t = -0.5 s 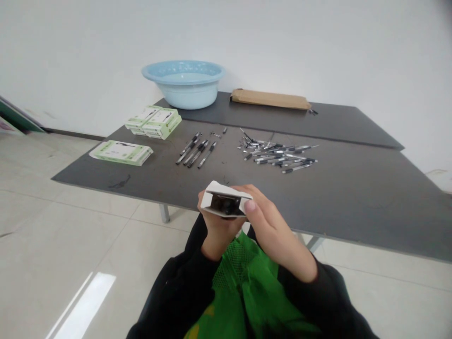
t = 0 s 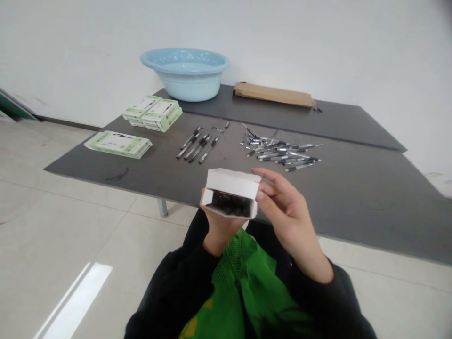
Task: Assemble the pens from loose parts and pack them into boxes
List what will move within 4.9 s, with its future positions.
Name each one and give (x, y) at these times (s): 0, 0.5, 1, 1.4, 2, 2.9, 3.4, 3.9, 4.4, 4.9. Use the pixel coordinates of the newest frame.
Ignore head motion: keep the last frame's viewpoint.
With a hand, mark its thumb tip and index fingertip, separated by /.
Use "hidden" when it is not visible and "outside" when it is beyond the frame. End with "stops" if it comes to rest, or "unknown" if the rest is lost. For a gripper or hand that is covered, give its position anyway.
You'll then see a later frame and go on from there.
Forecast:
green and white pen box: (230, 198) (257, 180) (253, 171) (259, 177) (254, 177) (266, 196) (272, 207) (279, 206) stops
right hand: (255, 194)/(249, 171) (249, 197)/(262, 163) (264, 196)/(260, 168) (267, 199)/(267, 178) (260, 198)/(270, 175) (283, 223)/(271, 198) (278, 229)/(264, 214) (272, 228)/(266, 212) (269, 230)/(263, 210) (279, 230)/(270, 211)

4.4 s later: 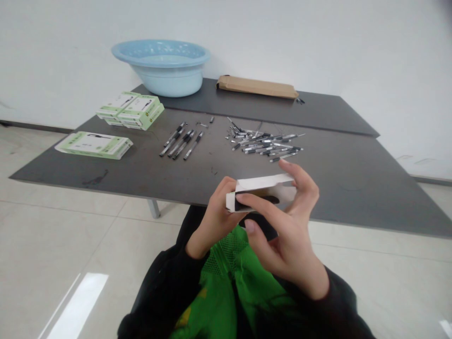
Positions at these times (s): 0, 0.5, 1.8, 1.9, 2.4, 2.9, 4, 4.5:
green and white pen box: (258, 196) (258, 197) (255, 201) (255, 200) (256, 200) (247, 197) (153, 182) (186, 182)
black and clear pen: (194, 146) (194, 146) (194, 146) (194, 146) (194, 146) (194, 146) (205, 149) (232, 122)
left hand: (251, 204)/(245, 196) (252, 206)/(246, 197) (243, 204)/(242, 196) (242, 204)/(241, 195) (243, 205)/(241, 196) (237, 203)/(234, 194) (175, 190)/(175, 178) (200, 198)/(193, 179)
right hand: (248, 218)/(240, 199) (257, 217)/(248, 200) (275, 216)/(263, 203) (279, 214)/(268, 202) (274, 217)/(262, 207) (277, 213)/(268, 205) (204, 155)/(208, 152) (215, 140)/(214, 140)

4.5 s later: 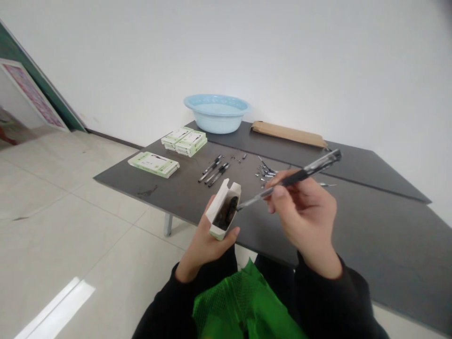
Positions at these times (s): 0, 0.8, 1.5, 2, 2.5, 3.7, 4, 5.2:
green and white pen box: (225, 211) (181, 212) (173, 207) (203, 199) (215, 197) (222, 197) stops
black and clear pen: (219, 175) (219, 175) (227, 190) (245, 188) (243, 173) (227, 187) hidden hidden
black and clear pen: hidden hidden hidden hidden hidden hidden (264, 193) (266, 155)
left hand: (235, 230)/(232, 210) (203, 217)/(201, 206) (190, 208)/(190, 202) (218, 207)/(216, 196) (230, 210)/(225, 196) (236, 210)/(230, 194) (238, 215)/(232, 195) (236, 214)/(233, 199)
right hand: (272, 189)/(270, 188) (231, 179)/(225, 164) (222, 186)/(217, 178) (249, 184)/(243, 189) (245, 179)/(245, 173) (241, 188)/(223, 180) (255, 191)/(244, 180) (263, 156)/(263, 154)

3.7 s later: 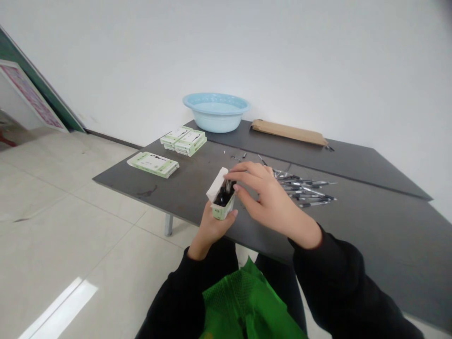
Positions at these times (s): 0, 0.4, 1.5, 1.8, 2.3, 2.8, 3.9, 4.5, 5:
black and clear pen: hidden (264, 193) (266, 154) (234, 174) (225, 189) hidden hidden hidden hidden
black and clear pen: hidden hidden hidden hidden hidden (266, 190) (264, 180) (268, 174) (284, 147)
black and clear pen: hidden hidden hidden hidden hidden (268, 192) (266, 181) (270, 176) (291, 144)
right hand: (241, 188)/(223, 181) (255, 191)/(244, 180) (263, 156)/(264, 154) (232, 181)/(233, 185) (231, 184)/(221, 183) (276, 183)/(274, 188) (269, 189)/(262, 186) (267, 178)/(264, 183) (277, 151)/(271, 147)

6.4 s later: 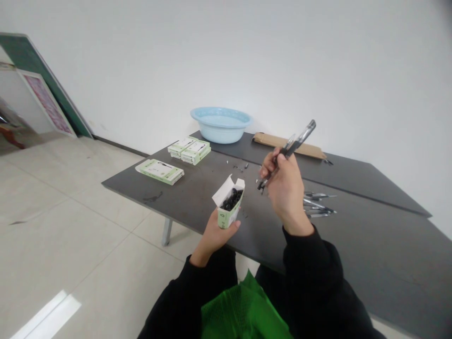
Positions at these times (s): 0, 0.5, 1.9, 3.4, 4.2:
black and clear pen: (285, 158) (248, 168) (233, 196) hidden hidden
black and clear pen: (288, 154) (258, 162) (247, 182) (266, 178) (295, 199)
pen cap: hidden hidden hidden (260, 180) (274, 198)
right hand: (279, 152)/(277, 156) (241, 166)/(240, 169) (232, 190)/(234, 195) (261, 186)/(262, 187) (276, 193)/(272, 196)

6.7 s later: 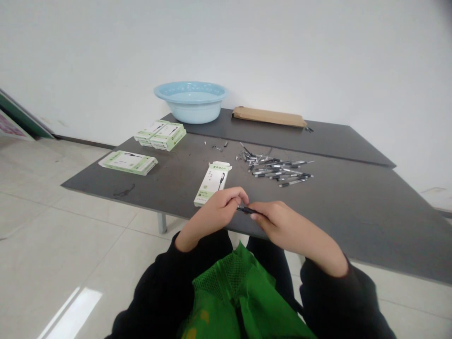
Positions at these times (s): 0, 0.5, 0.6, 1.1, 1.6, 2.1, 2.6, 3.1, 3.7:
green and white pen box: (213, 184) (213, 184) (213, 184) (213, 184) (213, 184) (220, 178) (222, 184) (217, 187) (216, 187)
black and clear pen: (250, 211) (248, 210) (249, 211) (257, 205) (268, 186) (289, 162) (254, 141) hidden hidden
left hand: (240, 199)/(247, 207) (242, 195)/(245, 207) (242, 195)/(245, 208) (252, 189)/(256, 200) (230, 158)/(229, 144) (224, 184)/(211, 170) (230, 192)/(203, 176) (231, 197)/(199, 179) (230, 201)/(200, 178)
right hand: (254, 215)/(249, 222) (254, 217)/(246, 218) (254, 218)/(245, 218) (259, 213)/(250, 212) (271, 194)/(262, 189) (287, 160)/(287, 154) (249, 147)/(274, 98) (228, 182)/(212, 165) (232, 194)/(220, 182)

